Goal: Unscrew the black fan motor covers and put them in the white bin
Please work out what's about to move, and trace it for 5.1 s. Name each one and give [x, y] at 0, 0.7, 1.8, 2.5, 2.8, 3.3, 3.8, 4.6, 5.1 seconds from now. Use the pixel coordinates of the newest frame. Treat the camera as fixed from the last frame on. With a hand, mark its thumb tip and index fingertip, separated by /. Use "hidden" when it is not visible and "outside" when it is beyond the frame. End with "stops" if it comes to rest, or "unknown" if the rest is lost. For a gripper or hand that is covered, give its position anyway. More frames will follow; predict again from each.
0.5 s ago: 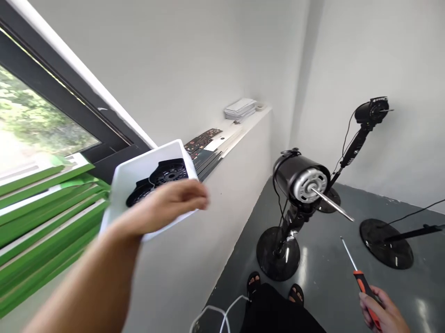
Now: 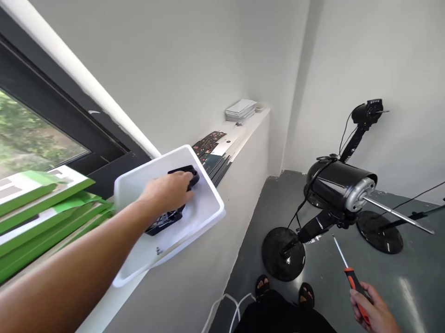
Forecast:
orange and black screwdriver: [350, 276] [368, 258] [440, 243] [409, 243] [396, 228] [389, 223] [346, 250] [309, 179] [287, 200]
black vented fan motor cover: [184, 179] [343, 263] [407, 201] [375, 199] [379, 200] [364, 199] [382, 201] [342, 189] [339, 198]
black pedestal fan with motor: [334, 205] [334, 205] [334, 205] [332, 208] [333, 208] [332, 210] [326, 211] stops
left hand: [190, 185]/[187, 184] [314, 274]/[316, 282] [318, 201]/[322, 171] [327, 200]/[339, 168] [326, 203]/[341, 169] [324, 201]/[338, 168] [356, 260]/[343, 219] [330, 186]/[319, 189] [312, 198]/[300, 194]
right hand: [347, 282]/[350, 288] [362, 289]/[345, 263] [367, 225]/[416, 236] [357, 217]/[388, 229] [362, 217]/[390, 216] [362, 219]/[405, 210] [337, 268]/[327, 247] [371, 192]/[384, 178] [365, 215]/[363, 194]

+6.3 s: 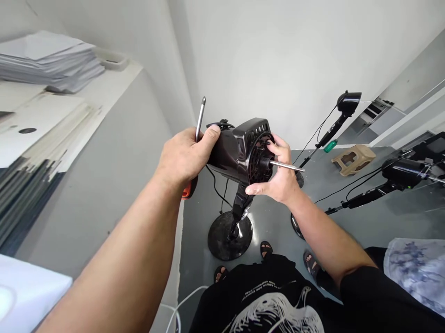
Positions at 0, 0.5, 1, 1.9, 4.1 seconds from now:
orange and black screwdriver: [195, 146] [202, 146] [187, 265] [212, 274] [202, 275]
black pedestal fan with motor: [240, 183] [245, 182] [252, 184] stops
left hand: [217, 127]/[210, 151] [223, 127]/[214, 150] [177, 214]/[199, 246] outside unknown
right hand: [238, 194]/[267, 144] [238, 191]/[272, 142] [263, 220]/[265, 209] [193, 310]/[215, 294] [224, 297]/[199, 291]

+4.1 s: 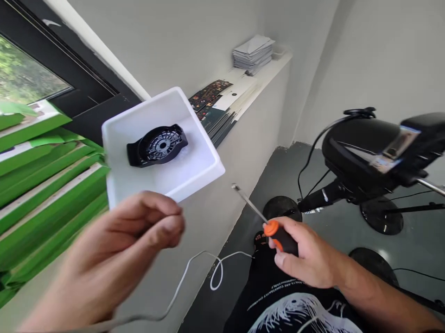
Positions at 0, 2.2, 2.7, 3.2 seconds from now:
orange and black screwdriver: [272, 228] hidden hidden outside
small metal screw: hidden [414, 288] [444, 302] [385, 264]
left hand: [192, 219]/[187, 222] outside/[393, 295] outside/[418, 307] [398, 269]/[380, 278]

